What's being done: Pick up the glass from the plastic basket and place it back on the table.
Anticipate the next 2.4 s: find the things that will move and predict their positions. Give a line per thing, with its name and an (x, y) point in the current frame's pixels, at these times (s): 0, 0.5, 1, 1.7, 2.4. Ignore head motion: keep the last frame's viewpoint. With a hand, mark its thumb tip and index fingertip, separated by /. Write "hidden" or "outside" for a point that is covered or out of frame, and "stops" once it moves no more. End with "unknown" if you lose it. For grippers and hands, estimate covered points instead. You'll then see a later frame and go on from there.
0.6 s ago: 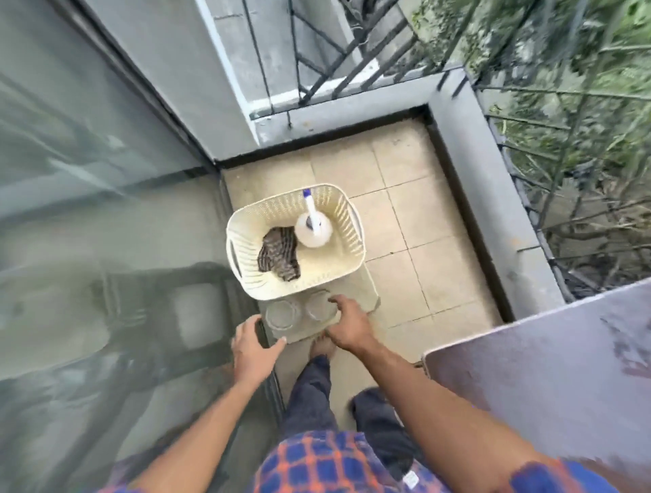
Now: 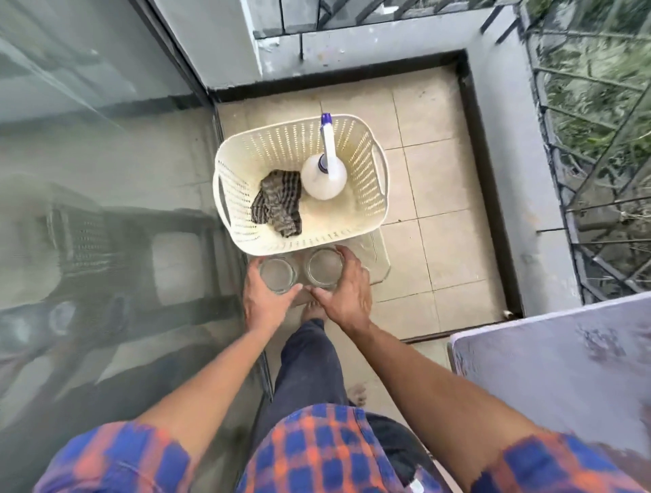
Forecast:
clear drinking glass: (278, 274) (274, 315) (558, 387) outside outside
clear drinking glass: (324, 267) (351, 296) outside outside outside
left hand: (302, 286)/(262, 259) (296, 321)/(261, 295) (571, 404)/(532, 346) outside outside
right hand: (303, 287)/(339, 251) (329, 315)/(364, 271) outside outside outside

